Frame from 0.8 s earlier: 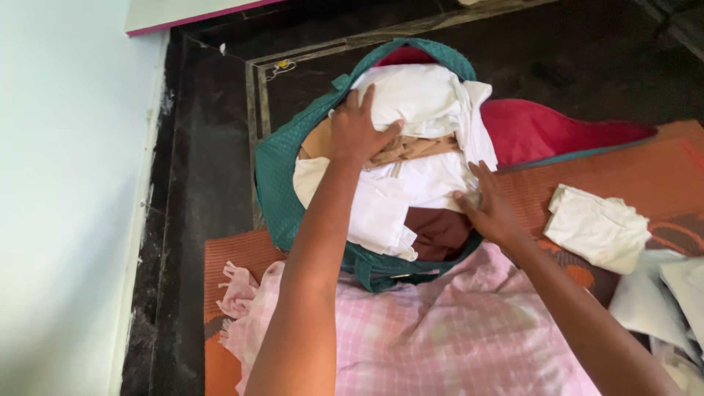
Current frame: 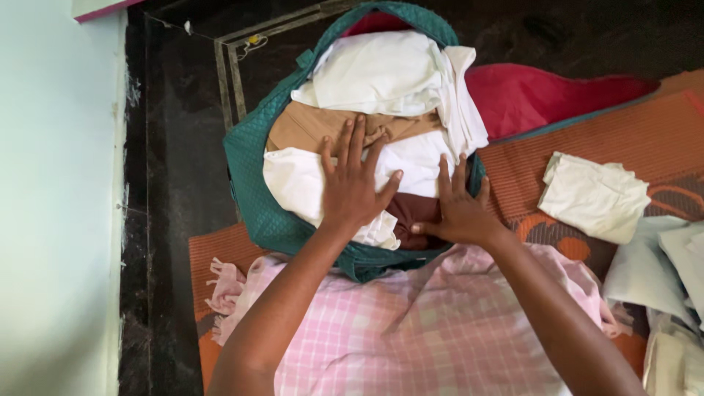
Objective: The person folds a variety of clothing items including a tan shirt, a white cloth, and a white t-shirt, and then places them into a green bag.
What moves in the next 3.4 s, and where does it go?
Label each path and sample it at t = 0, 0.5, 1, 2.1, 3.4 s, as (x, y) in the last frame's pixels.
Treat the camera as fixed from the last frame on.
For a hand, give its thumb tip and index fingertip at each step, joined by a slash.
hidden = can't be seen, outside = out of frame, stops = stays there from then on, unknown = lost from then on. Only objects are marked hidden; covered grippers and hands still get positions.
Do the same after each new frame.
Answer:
small folded off-white cloth: (594, 197) (594, 197) (594, 197) (590, 205) (515, 232)
left hand: (398, 174)/(381, 134) (429, 186)/(403, 146) (561, 210)/(555, 198) (522, 211)/(523, 207) (460, 208)/(489, 208)
right hand: (414, 232)/(446, 159) (465, 214)/(468, 175) (546, 225)/(550, 209) (635, 184)/(617, 196) (576, 230)/(567, 212)

